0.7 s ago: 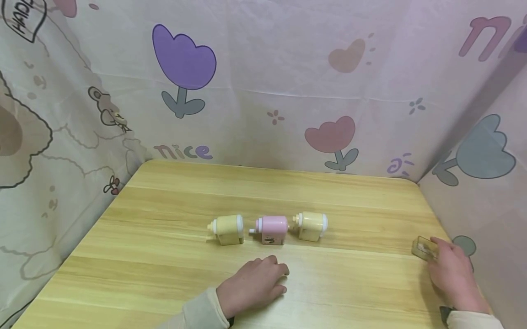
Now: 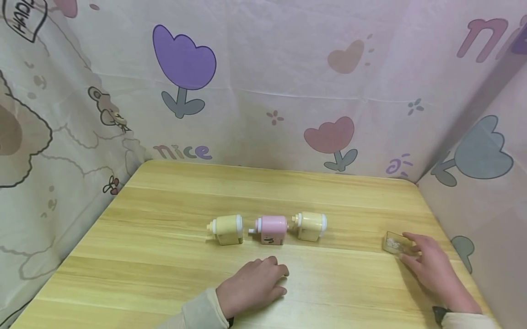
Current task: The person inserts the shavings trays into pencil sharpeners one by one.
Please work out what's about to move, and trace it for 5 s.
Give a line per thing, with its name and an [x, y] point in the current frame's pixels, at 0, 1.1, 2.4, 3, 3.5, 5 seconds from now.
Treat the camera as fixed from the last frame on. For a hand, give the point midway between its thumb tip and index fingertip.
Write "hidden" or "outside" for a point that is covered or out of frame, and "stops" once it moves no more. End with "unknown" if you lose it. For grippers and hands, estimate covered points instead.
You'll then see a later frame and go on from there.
clear yellowish shavings tray: [397, 244] [345, 264] [336, 270] stops
yellow pencil sharpener: [310, 227] [310, 227] [310, 227] [310, 227] [317, 228] [295, 264]
left hand: [279, 289] [278, 289] [282, 273] [308, 227] [302, 225] [285, 269]
right hand: [400, 247] [349, 266] [339, 275] stops

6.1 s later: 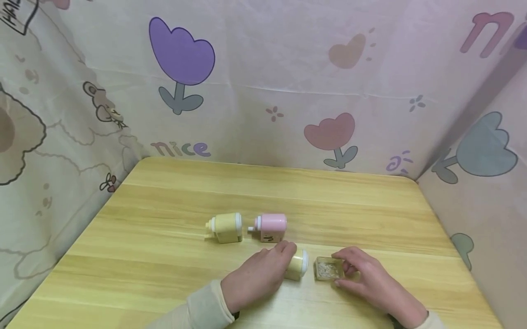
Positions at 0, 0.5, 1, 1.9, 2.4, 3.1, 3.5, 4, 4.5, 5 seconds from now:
clear yellowish shavings tray: [328, 269] [324, 269] [320, 270] [313, 271] stops
right hand: [331, 273] [326, 273] [321, 274] [311, 273] [309, 271] [306, 271] [304, 273] [301, 271] stops

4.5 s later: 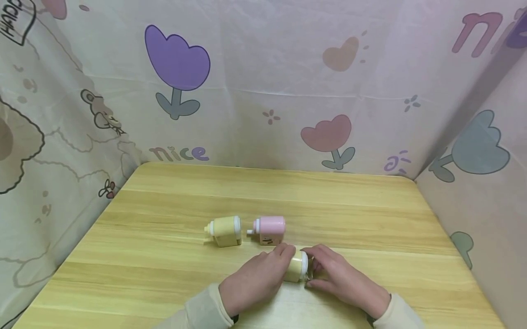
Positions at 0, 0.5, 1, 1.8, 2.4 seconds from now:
yellow pencil sharpener: [295, 267] [295, 266] [295, 266] [295, 265] [320, 254]
left hand: [281, 265] [282, 265] [282, 265] [282, 264] [306, 252]
right hand: [300, 272] [299, 272] [295, 271] [290, 271] [328, 267]

